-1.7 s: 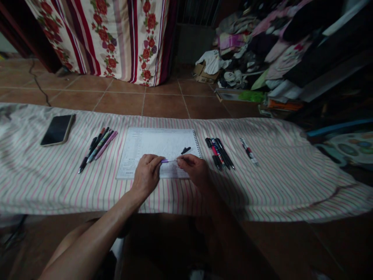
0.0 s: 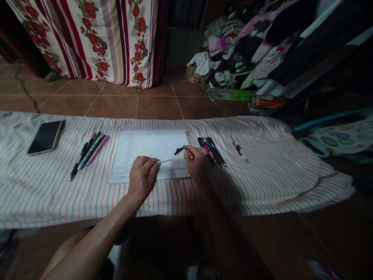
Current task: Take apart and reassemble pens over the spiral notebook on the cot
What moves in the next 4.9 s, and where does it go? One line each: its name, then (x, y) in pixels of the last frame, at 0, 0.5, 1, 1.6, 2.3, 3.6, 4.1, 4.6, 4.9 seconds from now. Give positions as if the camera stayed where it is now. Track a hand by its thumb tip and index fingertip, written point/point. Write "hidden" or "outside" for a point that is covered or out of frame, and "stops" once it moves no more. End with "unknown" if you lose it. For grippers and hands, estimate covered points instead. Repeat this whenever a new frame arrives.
black pen grip section: (179, 150) (179, 153) (179, 151) (178, 152) (177, 156) (173, 159) stops
right hand: (187, 152)/(183, 146) (183, 155)/(179, 147) (181, 154)/(179, 152) (179, 153)/(176, 149) (181, 155)/(182, 147) (177, 159)/(177, 151) (176, 160)/(173, 156) (175, 161)/(173, 158) (174, 161)/(174, 154)

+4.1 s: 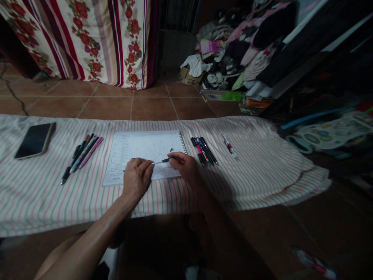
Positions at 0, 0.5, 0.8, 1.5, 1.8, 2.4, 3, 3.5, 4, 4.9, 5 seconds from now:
black pen grip section: (166, 160) (165, 161) (166, 159) (160, 162) (158, 163) (158, 164) (158, 164) (158, 164) (159, 165) (160, 156) (162, 157)
right hand: (170, 160)/(167, 156) (169, 161)/(167, 158) (168, 161)/(168, 154) (161, 163)/(161, 160) (161, 164)/(159, 162) (161, 164)/(160, 163) (161, 164)/(160, 163) (160, 164)/(159, 163) (158, 165)/(160, 166) (166, 159)/(166, 151) (165, 160)/(163, 153)

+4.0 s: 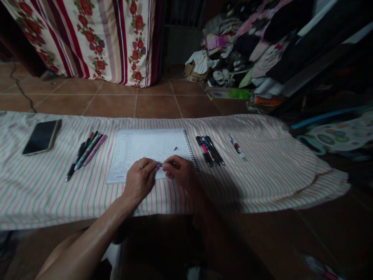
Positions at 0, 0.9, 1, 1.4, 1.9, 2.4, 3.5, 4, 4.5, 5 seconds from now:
black pen grip section: (163, 164) (164, 155) (167, 156) (168, 157) (168, 156) (170, 158) (170, 159) (169, 160) (168, 159) (155, 148)
left hand: (158, 168)/(160, 164) (157, 164)/(160, 159) (161, 165)/(163, 160) (165, 167)/(165, 161) (165, 166)/(166, 160) (166, 168)/(166, 162) (166, 168)/(166, 161) (166, 168)/(166, 162) (165, 168)/(165, 165) (157, 160)/(158, 159)
right hand: (162, 164)/(164, 165) (171, 158)/(171, 150) (170, 159)/(167, 151) (168, 157)/(167, 159) (171, 155)/(167, 152) (168, 157)/(169, 160) (167, 157)/(169, 161) (168, 157)/(168, 160) (167, 158)/(166, 159) (174, 153)/(169, 152)

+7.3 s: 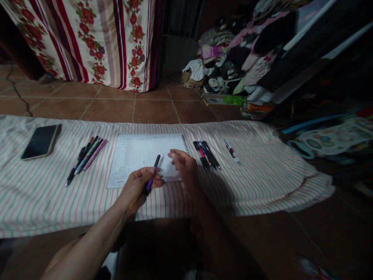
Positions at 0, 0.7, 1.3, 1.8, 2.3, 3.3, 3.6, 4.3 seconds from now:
purple pen barrel: (152, 178) (149, 182) (151, 179) (157, 177) (159, 176) (149, 172) (149, 169) (145, 162)
black pen grip section: (157, 160) (157, 164) (158, 165) (163, 166) (165, 167) (149, 154) (142, 153) (135, 152)
small metal pen tip cone: (174, 154) (174, 154) (171, 152) (172, 156) (171, 160) (169, 160) (169, 160) hidden
left hand: (156, 169)/(160, 171) (155, 173)/(158, 175) (159, 172)/(158, 175) (164, 175)/(162, 176) (166, 175)/(164, 176) (149, 166)/(153, 162) (147, 164)/(150, 160) (140, 161)/(143, 156)
right hand: (172, 154)/(169, 151) (178, 157)/(172, 152) (176, 154)/(170, 152) (175, 154)/(174, 151) (174, 156)/(171, 153) (173, 163)/(168, 161) (172, 163)/(166, 159) (160, 168)/(156, 165)

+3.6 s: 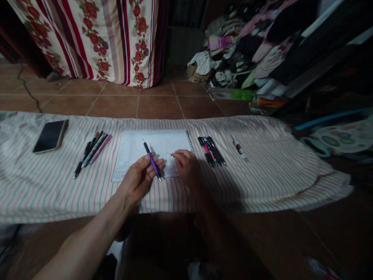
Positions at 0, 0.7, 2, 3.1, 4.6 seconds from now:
purple pen barrel: (153, 163) (149, 156) (148, 156) (147, 156) (147, 159)
black pen grip section: (146, 148) (139, 147) stops
left hand: (151, 158)/(154, 155) (144, 156)/(147, 151) stops
right hand: (176, 158)/(170, 154) (164, 163)/(159, 159) (158, 165)/(155, 159) (154, 169)/(151, 158) (152, 175)/(149, 161)

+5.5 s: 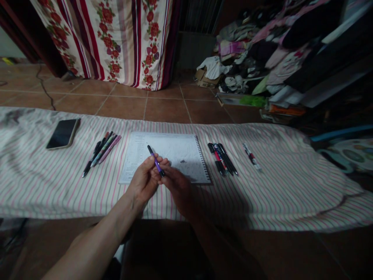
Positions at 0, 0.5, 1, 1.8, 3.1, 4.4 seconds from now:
purple pen barrel: (157, 163) (156, 165) (156, 165) (154, 172) (162, 168) (164, 169)
black pen grip section: (150, 150) (150, 151) (151, 150) (160, 156) (170, 166) (172, 166)
left hand: (155, 159)/(157, 156) (153, 158)/(157, 156) (153, 158)/(157, 156) (163, 164)/(164, 164) (164, 174)/(165, 165) (165, 175)/(167, 165)
right hand: (162, 177)/(159, 167) (161, 182)/(157, 168) (181, 162)/(173, 161) (183, 162)/(178, 161) (187, 160)/(185, 157) (183, 164)/(180, 161)

